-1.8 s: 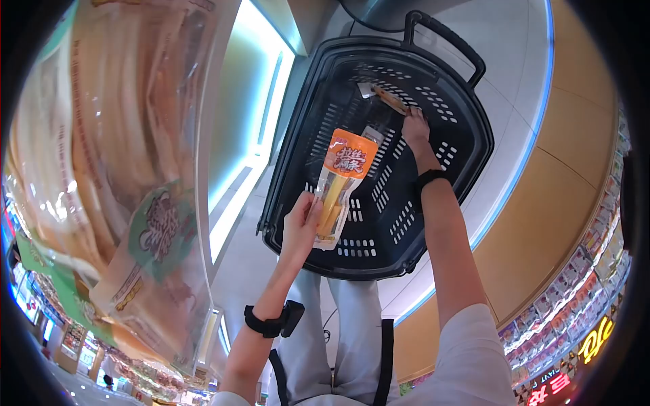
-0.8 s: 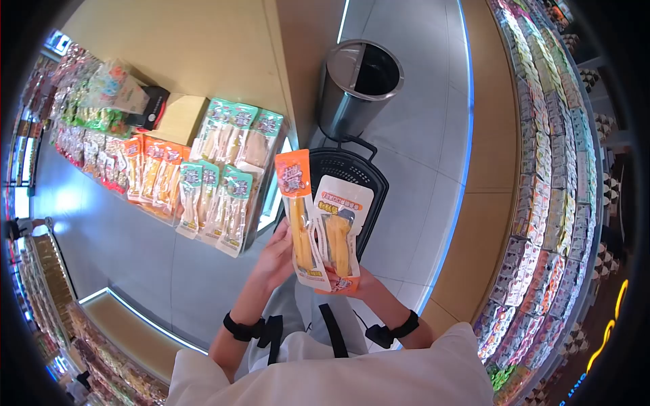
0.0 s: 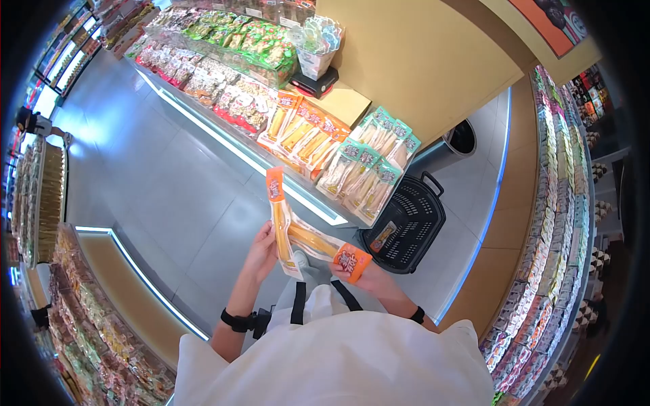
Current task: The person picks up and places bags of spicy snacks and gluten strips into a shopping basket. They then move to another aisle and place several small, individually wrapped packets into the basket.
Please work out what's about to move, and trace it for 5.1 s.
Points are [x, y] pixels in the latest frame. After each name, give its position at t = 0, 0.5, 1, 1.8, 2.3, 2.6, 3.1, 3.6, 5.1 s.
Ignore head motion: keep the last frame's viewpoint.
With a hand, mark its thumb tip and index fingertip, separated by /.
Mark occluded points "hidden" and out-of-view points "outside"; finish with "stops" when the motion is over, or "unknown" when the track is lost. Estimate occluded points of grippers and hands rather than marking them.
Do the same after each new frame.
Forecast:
orange gluten strip packet: [281, 223] [277, 173] [275, 140] [302, 124] [308, 134] stops
orange gluten strip packet: [325, 247] [319, 162] [329, 136] [325, 146] stops
left hand: [276, 225]/[284, 222] [269, 175]/[274, 173] [266, 137]/[268, 140] [300, 126]/[297, 123] [302, 131]/[300, 127] [296, 145]/[296, 142] [289, 189]/[288, 187] [364, 270]/[364, 266] [377, 223]/[379, 211]
right hand: [346, 249]/[335, 255] [349, 171]/[325, 169] [341, 123]/[339, 127] [314, 160]/[317, 164] [315, 167]/[316, 171] [305, 175]/[307, 178] [316, 214]/[317, 216] [382, 327]/[379, 327] [384, 231]/[388, 236]

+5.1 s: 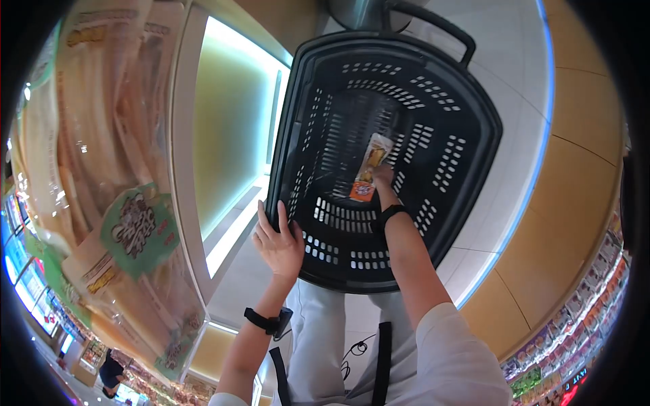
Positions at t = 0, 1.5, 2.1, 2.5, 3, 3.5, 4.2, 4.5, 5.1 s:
orange gluten strip packet: [371, 167] outside [31, 228] [34, 219] stops
black wheeled shopping basket: [378, 162] [384, 187] [384, 187] [384, 187] [384, 187] [384, 187] [384, 173] [390, 181] [454, 374]
left hand: [291, 224]/[276, 202] outside [41, 280]/[35, 266] [52, 297]/[47, 287] outside outside [271, 388]/[271, 381] [276, 397]/[277, 390] unknown

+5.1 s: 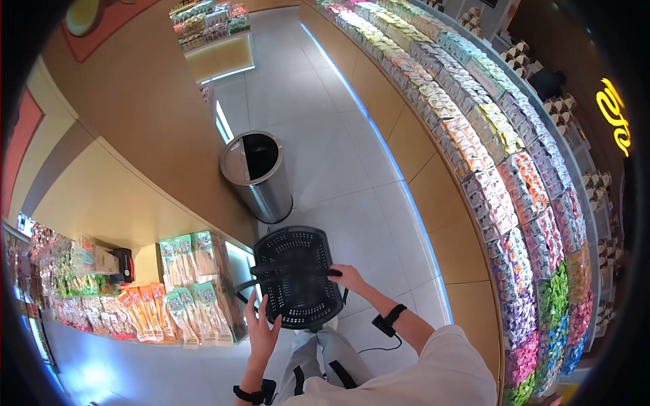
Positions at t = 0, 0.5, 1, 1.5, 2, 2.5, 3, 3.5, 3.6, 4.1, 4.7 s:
black wheeled shopping basket: [297, 277] [298, 292] [319, 318] [349, 355] [382, 361] [420, 363] [455, 361] [483, 357] [483, 349] [465, 345] [479, 346]
left hand: [281, 318]/[269, 299] [307, 363]/[301, 354] [321, 386]/[318, 377] [369, 388]/[363, 387] [418, 381]/[413, 376] [445, 368]/[445, 361] [484, 372]/[482, 368] [501, 355]/[497, 353] [499, 351]/[498, 347] [495, 332]/[495, 331] [499, 380]/[497, 378]
right hand: [331, 278]/[330, 269] [344, 337]/[344, 333] [408, 386]/[409, 381] unknown

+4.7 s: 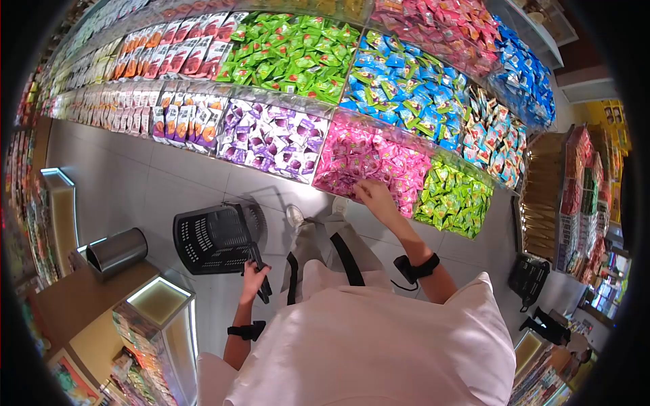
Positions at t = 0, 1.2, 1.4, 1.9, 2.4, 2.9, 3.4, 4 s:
black wheeled shopping basket: [217, 240] [206, 243] [204, 242] [202, 231] [198, 235] [199, 255] [207, 240] [197, 243]
small green candy packet: hidden hidden hidden [332, 83] [320, 109] [272, 218] [276, 229] [258, 219]
left hand: [266, 268]/[264, 266] [281, 297]/[276, 289] [282, 298]/[278, 291] [287, 301]/[284, 291] [271, 295]/[268, 284] [255, 322]/[251, 316] [276, 330]/[273, 322] [256, 320]/[250, 315]
right hand: [355, 188]/[359, 189] [314, 110]/[315, 110] [316, 97]/[318, 98] [314, 89]/[323, 83] [302, 120]/[312, 123] [255, 226]/[262, 222] [265, 231]/[268, 231] [263, 210]/[264, 213]

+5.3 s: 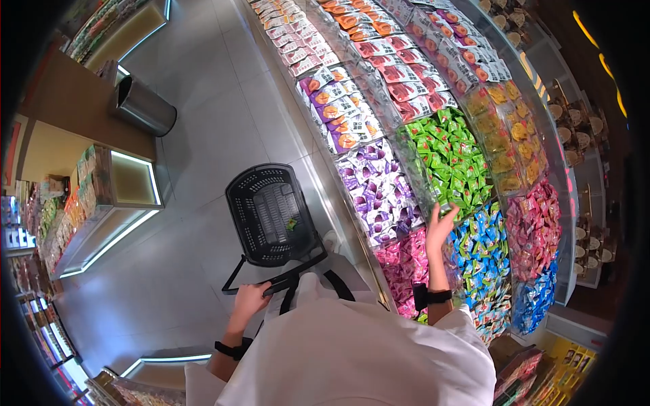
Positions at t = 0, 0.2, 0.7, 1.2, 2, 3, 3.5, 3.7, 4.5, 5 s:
black wheeled shopping basket: [270, 214] [264, 214] [249, 210] [245, 203] [247, 200] [270, 187] [237, 212] [232, 215] [221, 206] [216, 204]
small green candy packet: [445, 208] [358, 208] [312, 230] [315, 229] [251, 210] stops
small green candy packet: hidden hidden hidden hidden hidden hidden hidden [437, 136] [322, 219] [294, 218]
left hand: [270, 295]/[268, 287] [273, 299]/[270, 294] [273, 311]/[272, 303] [276, 309]/[274, 304] [276, 310]/[273, 304] [279, 284]/[276, 280] [277, 290]/[276, 284] [279, 294]/[277, 289] [257, 309]/[256, 305] [212, 306]/[208, 302]
right hand: [435, 205]/[445, 203] [352, 215]/[359, 202] [299, 232]/[297, 230] [301, 241]/[299, 236] [308, 256]/[315, 259] [434, 166]/[430, 169] [418, 139]/[428, 132] [428, 142]/[438, 134] [308, 225]/[306, 220] [281, 218]/[279, 213]

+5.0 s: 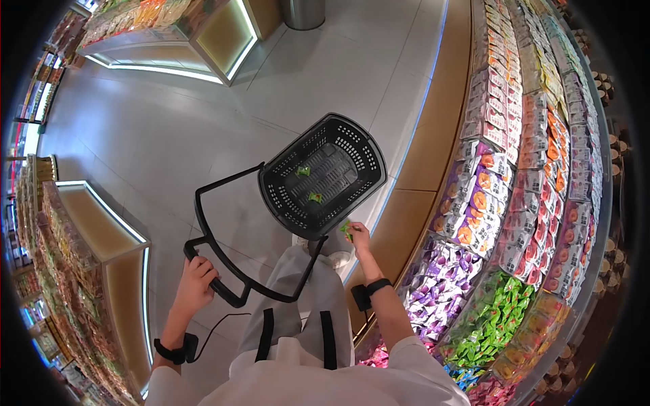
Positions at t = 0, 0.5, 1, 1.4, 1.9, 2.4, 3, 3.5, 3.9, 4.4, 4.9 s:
black wheeled shopping basket: [323, 176] [328, 172] [357, 183] [382, 217] [385, 220] [367, 201] [329, 178] [325, 174] [338, 179] [378, 220] [363, 245]
small green candy packet: [346, 230] [336, 174] stops
small green candy packet: hidden hidden hidden hidden [501, 306] [461, 301] [342, 205] [359, 184] [329, 175] stops
left hand: [213, 283]/[213, 278] [227, 283]/[224, 282] [250, 254]/[243, 255] [282, 231]/[275, 234] [285, 238]/[278, 239] [269, 245]/[263, 248] [243, 255]/[237, 261] [238, 260]/[234, 264] [244, 254]/[240, 260] [270, 243]/[265, 245] [285, 207]/[294, 196]
right hand: [347, 231]/[348, 224] [350, 216]/[354, 210] [354, 248]/[353, 246] [464, 310]/[461, 306] [504, 315]/[513, 312] [467, 302]/[473, 298] [344, 203]/[345, 197] [354, 189]/[362, 184] [359, 199]/[361, 193] [405, 298]/[400, 294] [410, 377]/[409, 372]

